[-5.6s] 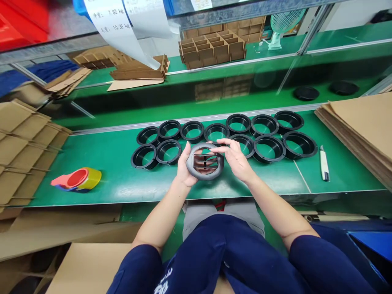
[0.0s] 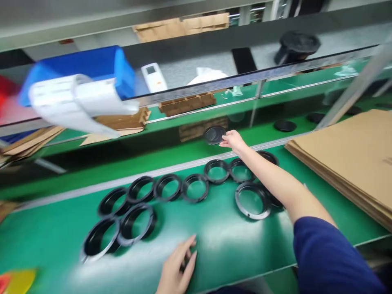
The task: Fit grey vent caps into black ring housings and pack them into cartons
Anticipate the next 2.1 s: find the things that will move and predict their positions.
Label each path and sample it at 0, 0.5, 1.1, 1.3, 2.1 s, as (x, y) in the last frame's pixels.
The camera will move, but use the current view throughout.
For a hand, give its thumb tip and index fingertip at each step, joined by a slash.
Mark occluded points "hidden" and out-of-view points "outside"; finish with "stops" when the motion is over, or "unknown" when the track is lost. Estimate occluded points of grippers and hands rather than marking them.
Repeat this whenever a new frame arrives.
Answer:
grey round vent cap: (215, 136) (147, 234) (180, 249) (181, 246) (183, 254)
left hand: (197, 251)/(196, 234) (121, 232)/(148, 210) (160, 228)/(181, 225) (163, 225)/(184, 224) (147, 239)/(165, 244)
right hand: (223, 138)/(225, 135) (171, 241)/(176, 230) (187, 239)/(180, 232) (197, 227)/(185, 226) (184, 284)/(174, 229)

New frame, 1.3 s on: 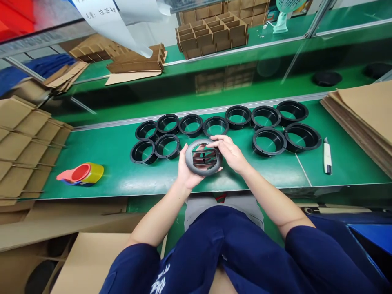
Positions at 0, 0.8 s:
grey round vent cap: (203, 158) (203, 166)
left hand: (188, 144)/(205, 147) (175, 154)/(188, 161)
right hand: (218, 144)/(206, 148) (202, 182)/(196, 149)

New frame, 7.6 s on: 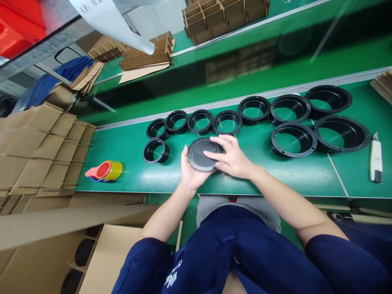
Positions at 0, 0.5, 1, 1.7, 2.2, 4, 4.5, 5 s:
grey round vent cap: (205, 154) (214, 165) (220, 153) (201, 163) (211, 162) hidden hidden hidden
black ring housing: (156, 151) (156, 151) (175, 157) (198, 172) (216, 173) hidden hidden hidden
left hand: (187, 145)/(207, 142) (187, 149)/(200, 148) (168, 161)/(164, 157) (183, 167)/(190, 162) (194, 178)/(198, 161) unknown
right hand: (215, 163)/(205, 152) (214, 181)/(210, 142) (214, 167)/(214, 135) (198, 171)/(194, 144) (213, 158)/(216, 143) (180, 188)/(179, 177) unknown

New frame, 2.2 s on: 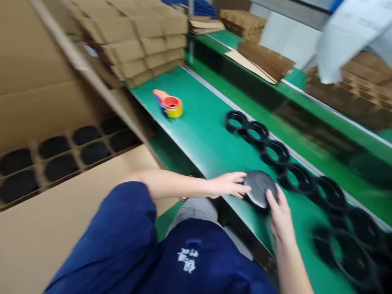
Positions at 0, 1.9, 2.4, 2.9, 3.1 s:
right hand: (270, 189)/(274, 179) (223, 181)/(230, 173) unknown

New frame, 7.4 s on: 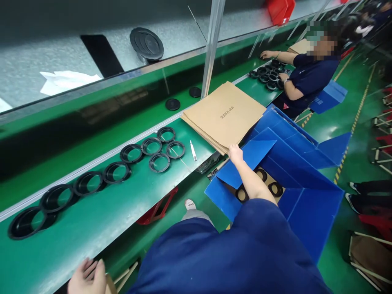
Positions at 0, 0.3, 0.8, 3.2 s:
brown cardboard sheet: (225, 114) (217, 113) (212, 122) hidden
left hand: (108, 250)/(103, 247) (173, 183)/(172, 179) unknown
right hand: (231, 151)/(229, 150) (231, 144)/(228, 145) (223, 157)/(222, 154) unknown

